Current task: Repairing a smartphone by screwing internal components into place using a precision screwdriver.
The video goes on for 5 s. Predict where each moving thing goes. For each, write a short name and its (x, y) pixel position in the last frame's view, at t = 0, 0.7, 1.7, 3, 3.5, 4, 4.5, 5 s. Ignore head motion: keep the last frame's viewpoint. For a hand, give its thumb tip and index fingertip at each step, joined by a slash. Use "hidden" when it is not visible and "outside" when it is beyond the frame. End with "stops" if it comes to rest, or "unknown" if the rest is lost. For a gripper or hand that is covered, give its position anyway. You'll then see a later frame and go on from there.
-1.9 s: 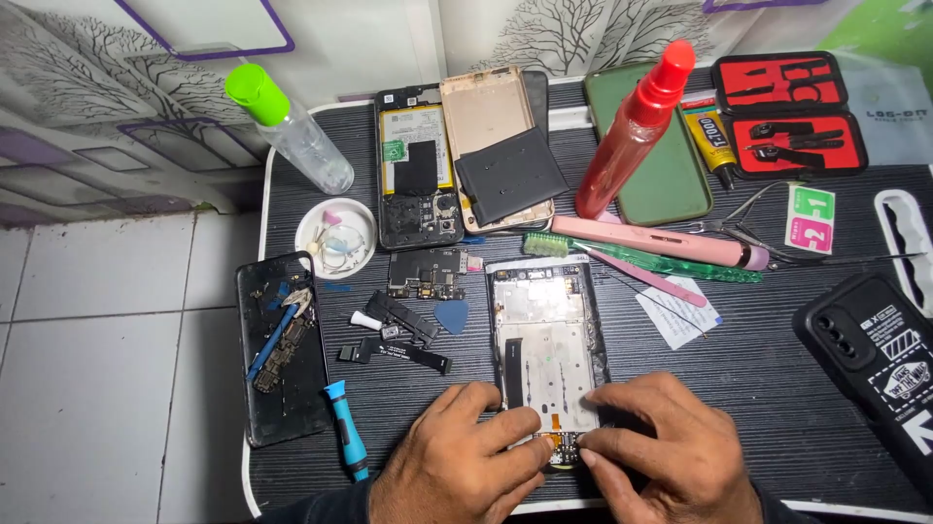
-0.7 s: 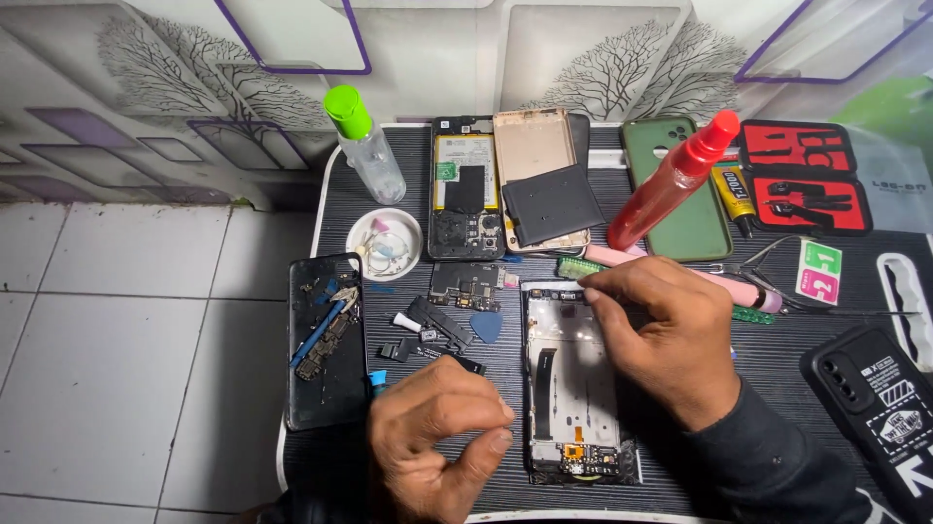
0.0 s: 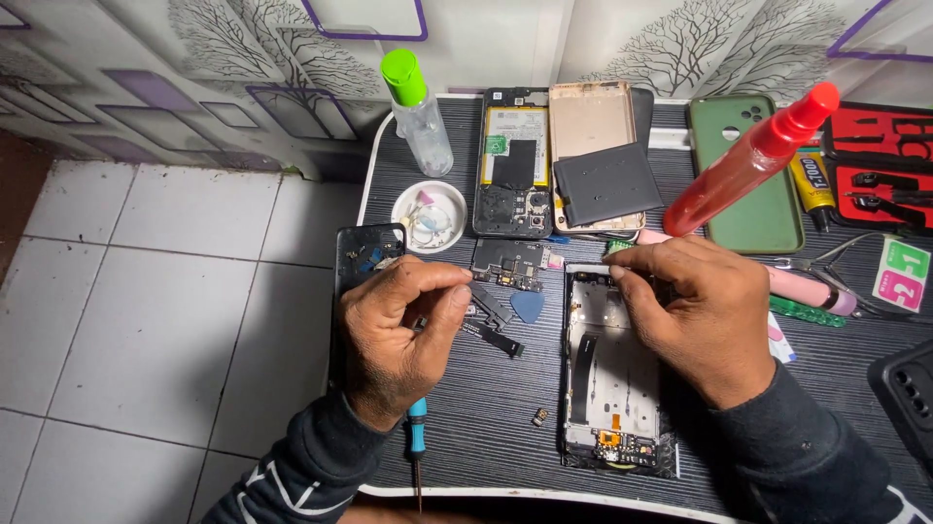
blue precision screwdriver: (417, 424) (417, 424) (503, 371) (702, 258) (691, 243) (678, 249) (654, 282) (645, 280)
left hand: (461, 288)/(468, 283) (439, 395)/(434, 335) (465, 325)/(485, 282) (608, 208)/(572, 176) (551, 220)/(554, 217) (524, 267)/(535, 267) (528, 385)/(523, 377) (544, 376)/(535, 368)
right hand: (623, 266)/(618, 267) (633, 262)/(634, 263) (640, 258)/(636, 267) (610, 278)/(611, 248) (629, 267)/(619, 206) (625, 271)/(619, 233) (622, 296)/(606, 261) (620, 299)/(607, 269)

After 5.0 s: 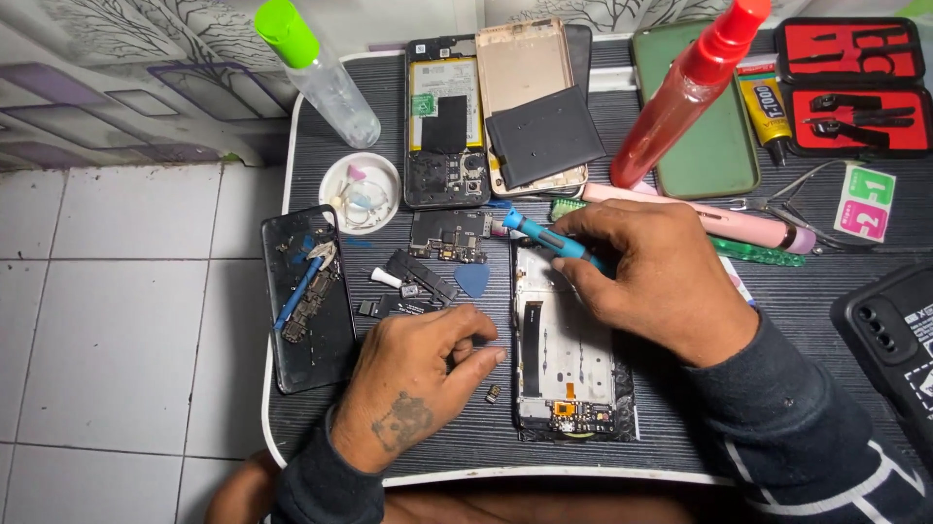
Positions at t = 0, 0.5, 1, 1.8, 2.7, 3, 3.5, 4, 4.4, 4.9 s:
black flex ribbon cable: (413, 307) (413, 307) (413, 307) (413, 307) (413, 307) (413, 307) (413, 307) (466, 326) (455, 319) (455, 319)
black plastic speaker module: (423, 277) (423, 277) (423, 277) (423, 277) (423, 277) (421, 274) (418, 270) (444, 288) stops
left hand: (497, 353)/(487, 346) (503, 353)/(483, 363) (618, 477)/(589, 432) (606, 465)/(591, 420) (406, 293)/(425, 283) (426, 298)/(440, 279) (412, 316)/(448, 291) (446, 316)/(465, 290) (389, 305)/(412, 299) (420, 312)/(417, 300)
right hand: (571, 263)/(555, 232) (582, 264)/(545, 194) (585, 259)/(555, 187) (583, 260)/(547, 195) (563, 285)/(535, 209) (579, 284)/(536, 209) stops

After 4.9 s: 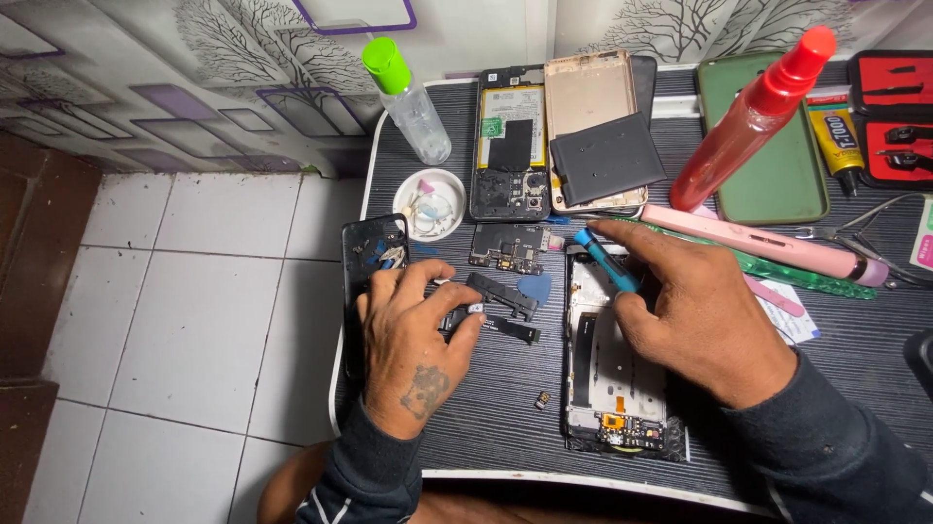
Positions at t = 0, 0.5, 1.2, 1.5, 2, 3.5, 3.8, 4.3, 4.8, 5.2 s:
blue precision screwdriver: (611, 266) (611, 269) (612, 267) (614, 267) (611, 266) (606, 267) (608, 267) (615, 254) (646, 238) (694, 230)
black flex ribbon cable: (509, 327) (509, 327) (486, 325) (481, 326) (479, 325) (474, 334) (471, 334) (446, 329) stops
left hand: (476, 318)/(475, 306) (472, 313)/(473, 311) (466, 313)/(470, 313) (466, 313)/(468, 311) (468, 313)/(472, 309) (475, 305)/(480, 304) (477, 303)/(476, 307) (468, 297)/(473, 291) (491, 306)/(497, 304) (549, 312)/(549, 318)
right hand: (637, 297)/(596, 225) (638, 298)/(594, 223) (639, 298)/(590, 224) (638, 298)/(591, 223) (637, 296)/(590, 223) (632, 298)/(587, 224) (637, 298)/(588, 223) (642, 289)/(607, 203) (655, 273)/(660, 149) (688, 251)/(721, 127)

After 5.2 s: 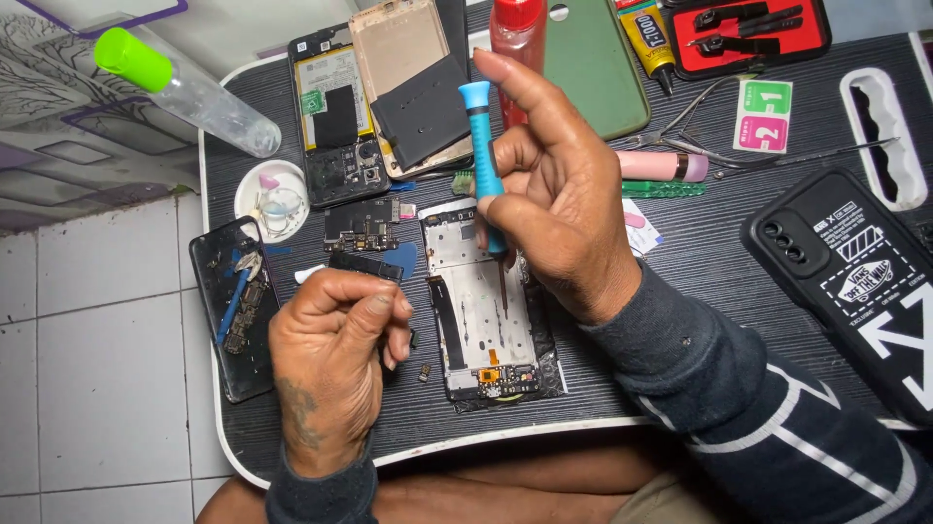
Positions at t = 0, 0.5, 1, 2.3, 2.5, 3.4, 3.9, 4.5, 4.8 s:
blue precision screwdriver: (487, 172) (503, 169) (506, 201) (478, 217) (476, 220) (490, 223) (480, 219) (494, 218) (485, 222)
left hand: (384, 290)/(388, 295) (405, 289)/(411, 305) (393, 286)/(410, 308) (401, 278)/(414, 308) (402, 279)/(414, 309) (402, 275)/(419, 306) (385, 271)/(427, 302) (411, 294)/(424, 309) (412, 295)/(427, 311)
right hand: (486, 195)/(480, 56) (489, 189)/(553, 40) (496, 223)/(584, 86) (464, 249)/(546, 147) (463, 252)/(544, 153) (471, 256)/(565, 159) (468, 250)/(555, 149) (478, 244)/(569, 146) (470, 250)/(557, 151)

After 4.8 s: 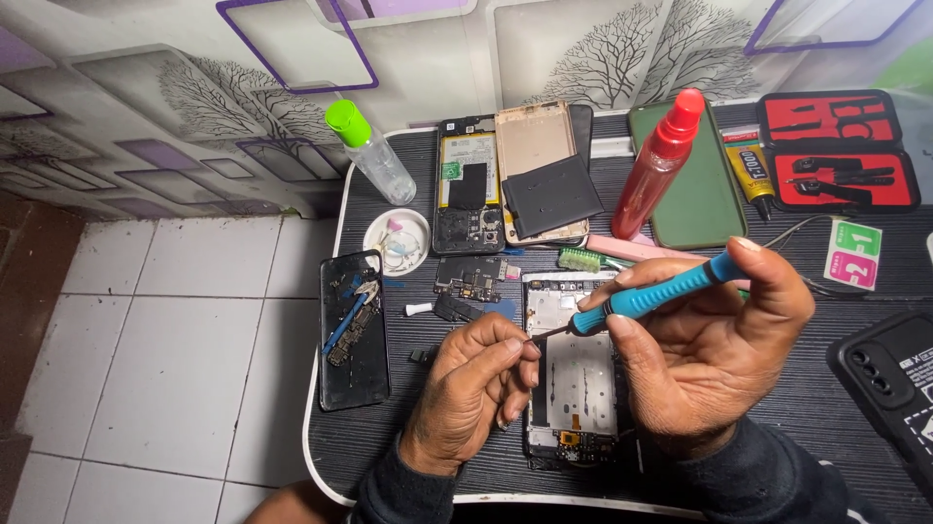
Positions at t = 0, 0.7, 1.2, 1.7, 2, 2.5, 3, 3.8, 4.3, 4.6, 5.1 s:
left hand: (521, 342)/(532, 359) (522, 342)/(530, 359) (521, 344)/(532, 358) (513, 343)/(533, 359) (499, 338)/(530, 354) (523, 342)/(534, 363) stops
right hand: (620, 315)/(737, 257) (612, 333)/(724, 282) (611, 324)/(716, 263) (617, 319)/(723, 260) (634, 314)/(750, 248) (622, 320)/(732, 260) (620, 320)/(729, 259) (611, 318)/(723, 261) (611, 309)/(736, 249) (614, 311)/(737, 252) (614, 315)/(740, 257)

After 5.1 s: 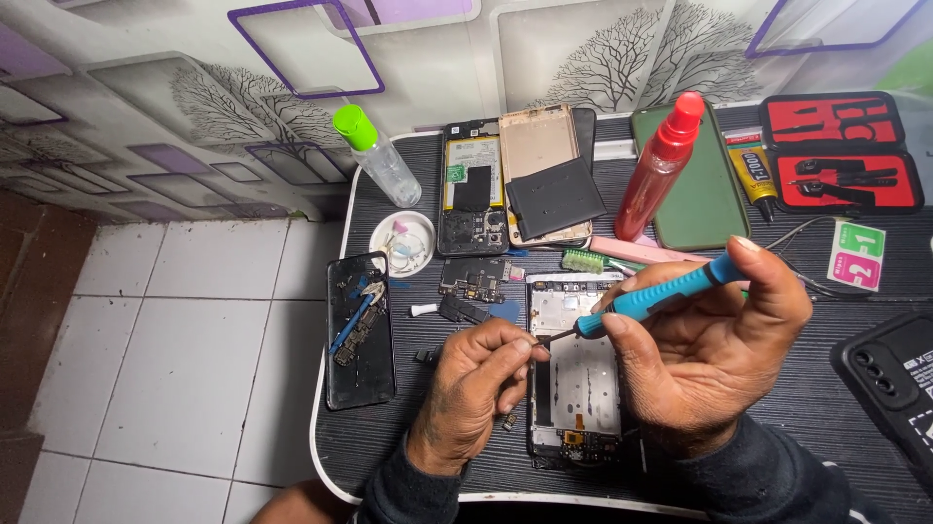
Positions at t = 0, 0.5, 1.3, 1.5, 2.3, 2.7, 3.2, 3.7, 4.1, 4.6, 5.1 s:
blue precision screwdriver: (652, 297) (651, 297) (733, 350) (753, 383) (708, 411) (696, 420) (705, 410) (699, 419) (689, 430) (684, 435) (680, 442)
left hand: (527, 344)/(537, 360) (527, 343)/(539, 359) (545, 417)/(552, 391) (569, 440)/(578, 414) (586, 454)/(593, 442) (592, 457)/(594, 441) stops
right hand: (615, 313)/(738, 255) (611, 314)/(736, 256) (705, 359)/(833, 301) (724, 391)/(849, 339) (677, 426)/(779, 379) (670, 435)/(764, 394) (672, 424)/(771, 377) (673, 434)/(766, 396) (657, 443)/(747, 426) (654, 448)/(739, 430) (649, 454)/(725, 439)

